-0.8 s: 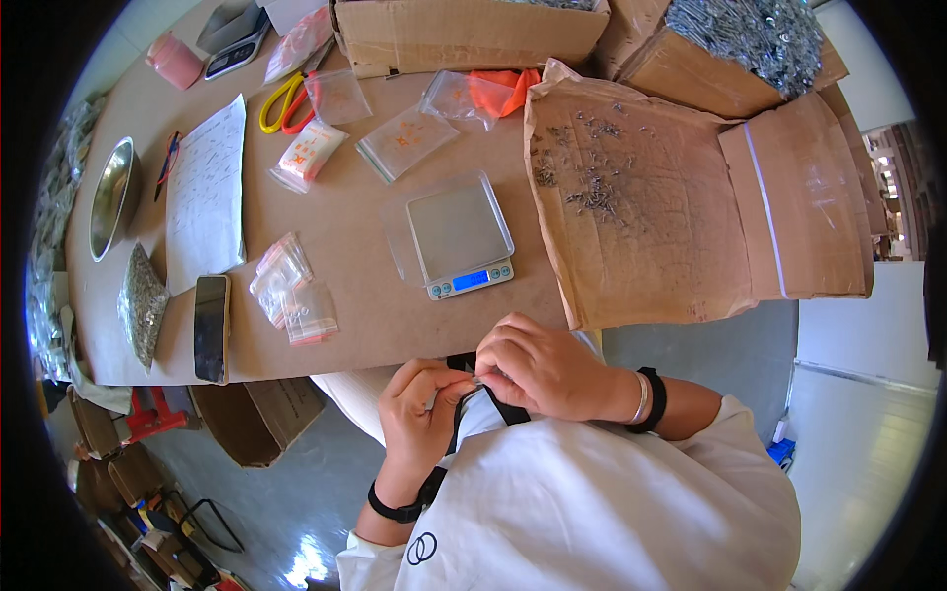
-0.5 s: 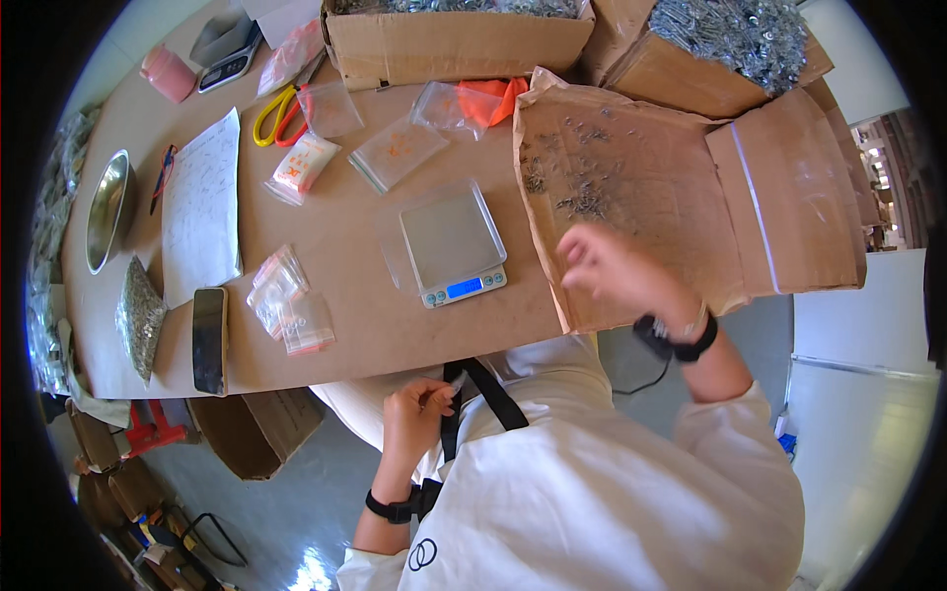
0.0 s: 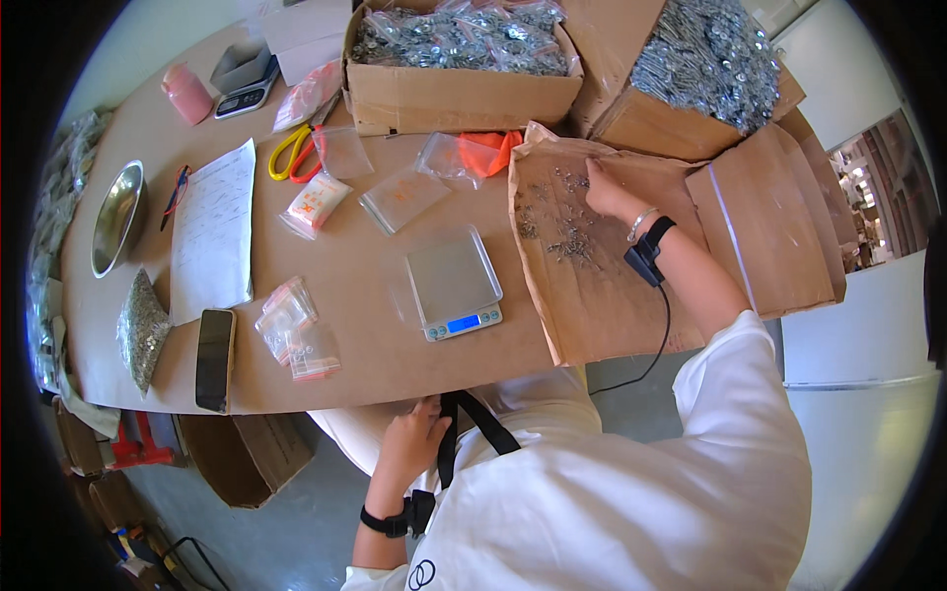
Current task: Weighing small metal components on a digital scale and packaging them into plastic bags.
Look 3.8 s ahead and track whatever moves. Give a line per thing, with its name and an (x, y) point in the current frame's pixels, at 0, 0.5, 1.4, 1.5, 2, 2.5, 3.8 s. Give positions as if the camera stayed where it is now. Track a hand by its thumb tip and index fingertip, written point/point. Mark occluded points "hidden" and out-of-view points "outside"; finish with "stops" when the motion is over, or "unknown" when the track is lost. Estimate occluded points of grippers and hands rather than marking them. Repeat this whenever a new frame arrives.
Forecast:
small clear plastic bag: hidden hidden (351, 345) (352, 345) (383, 395) (345, 375) (359, 376)
pinch of small metal screws: hidden hidden (560, 216) (510, 231) (443, 276) stops
left hand: (442, 418)/(438, 403) (331, 395)/(335, 381) (412, 403)/(354, 354) (412, 404)/(355, 353) (383, 412)/(390, 396) (342, 373)/(343, 358) (372, 361)/(359, 362)
right hand: (595, 189)/(587, 161) (520, 236)/(509, 208) (558, 212)/(552, 209) (516, 230)/(508, 226) (469, 247)/(459, 244) (507, 236)/(502, 228) (521, 235)/(503, 247)

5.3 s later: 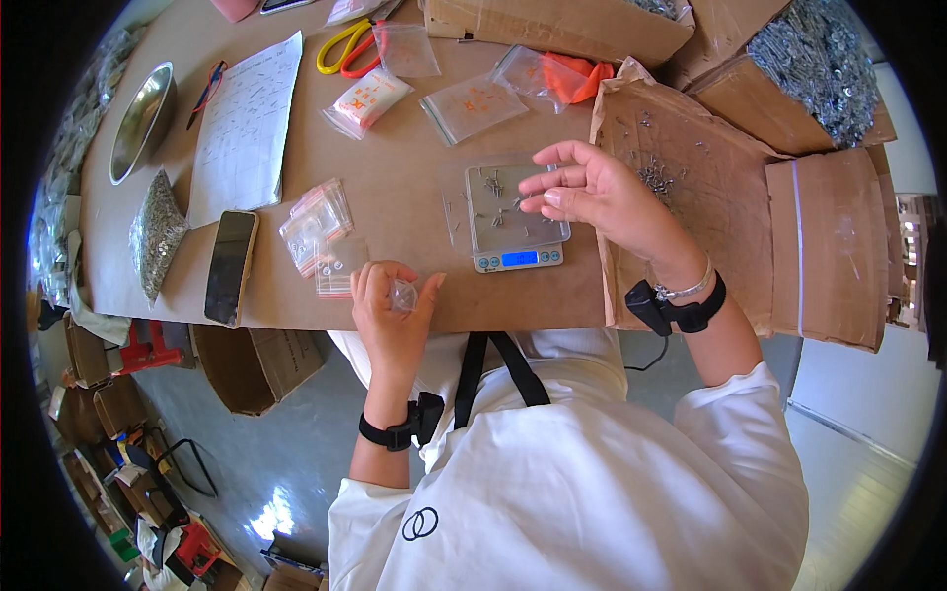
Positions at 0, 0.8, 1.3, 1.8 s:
right hand: (552, 191)/(536, 164) (628, 149)/(622, 141) (561, 159)/(574, 154) (638, 164)/(649, 145)

